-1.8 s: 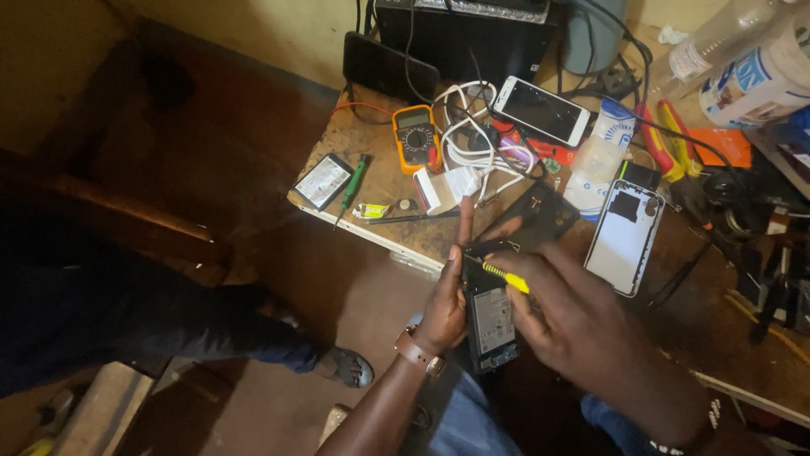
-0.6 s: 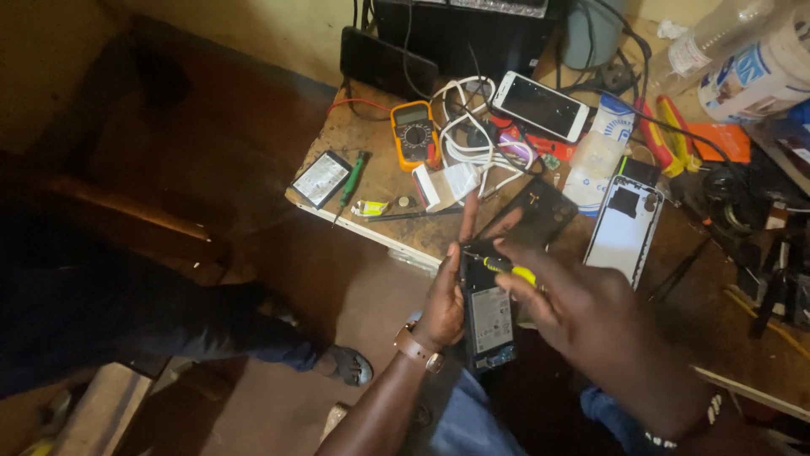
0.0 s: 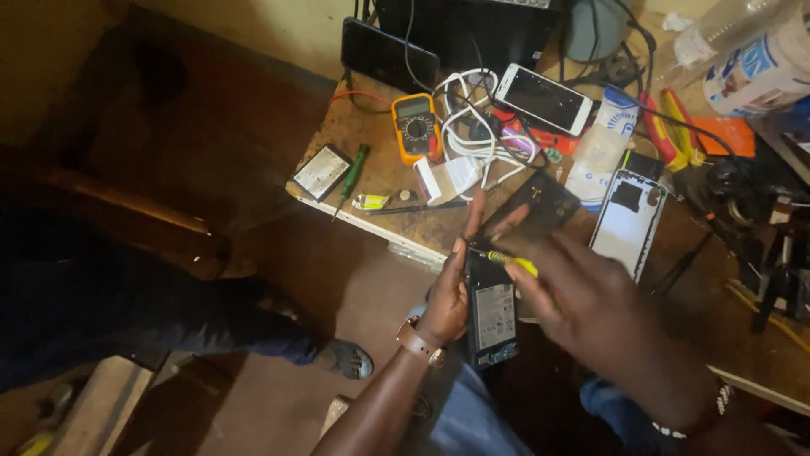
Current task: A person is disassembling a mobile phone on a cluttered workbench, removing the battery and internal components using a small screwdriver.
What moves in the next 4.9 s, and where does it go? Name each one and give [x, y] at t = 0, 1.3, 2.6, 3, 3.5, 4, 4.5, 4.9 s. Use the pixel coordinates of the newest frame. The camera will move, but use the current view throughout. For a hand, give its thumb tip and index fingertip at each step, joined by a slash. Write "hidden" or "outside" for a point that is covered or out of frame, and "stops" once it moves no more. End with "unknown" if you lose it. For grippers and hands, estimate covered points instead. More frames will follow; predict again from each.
opened smartphone with exposed battery: [491, 305] [495, 312] [425, 256] [434, 260] [434, 261] [437, 259] stops
yellow and black screwdriver: [519, 263] [533, 266] [601, 207] [564, 218] [534, 227] [571, 200] [528, 226] [541, 221]
small SIM card tray: hidden hidden [532, 238] [509, 237] [522, 227] [530, 223] stops
left hand: [459, 241]/[483, 193] [467, 246]/[492, 199] [367, 220]/[414, 181] [371, 222]/[425, 180] [372, 223]/[427, 182] [381, 227]/[432, 184] stops
right hand: [514, 277]/[496, 245] [509, 281]/[526, 256] [591, 215]/[584, 230] [519, 246]/[528, 229] [528, 241]/[535, 224] [587, 190]/[577, 204] [535, 228]/[521, 210] [547, 219]/[534, 200]

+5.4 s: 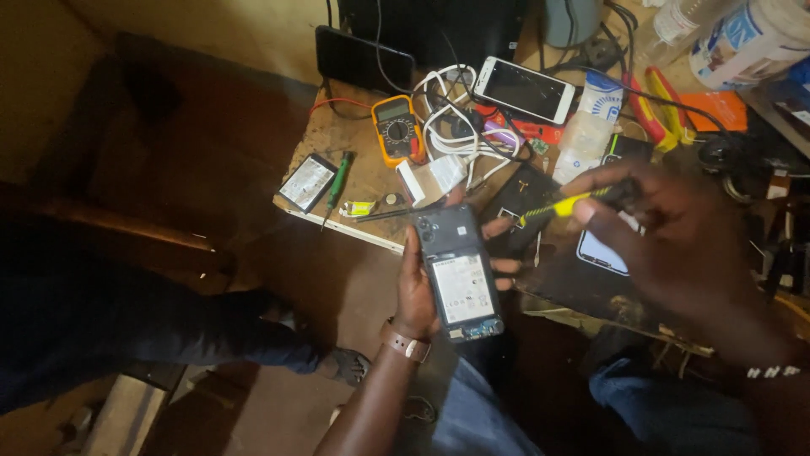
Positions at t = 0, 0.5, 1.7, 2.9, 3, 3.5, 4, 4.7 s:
yellow and black screwdriver: [566, 206] [556, 226] [553, 220] [549, 221] [548, 220] [545, 223] [534, 237] [541, 226]
left hand: [409, 228]/[462, 189] [412, 232]/[465, 192] [413, 233]/[472, 196] [413, 231]/[471, 196] [412, 231]/[471, 196] [414, 232]/[472, 195] [415, 229]/[472, 195] [394, 228]/[487, 209]
right hand: [582, 205]/[576, 195] [562, 231]/[564, 214] [558, 226]/[556, 209] [553, 228]/[555, 209] [553, 227]/[552, 209] [552, 232]/[550, 210] [541, 260]/[530, 230] [548, 244]/[539, 219]

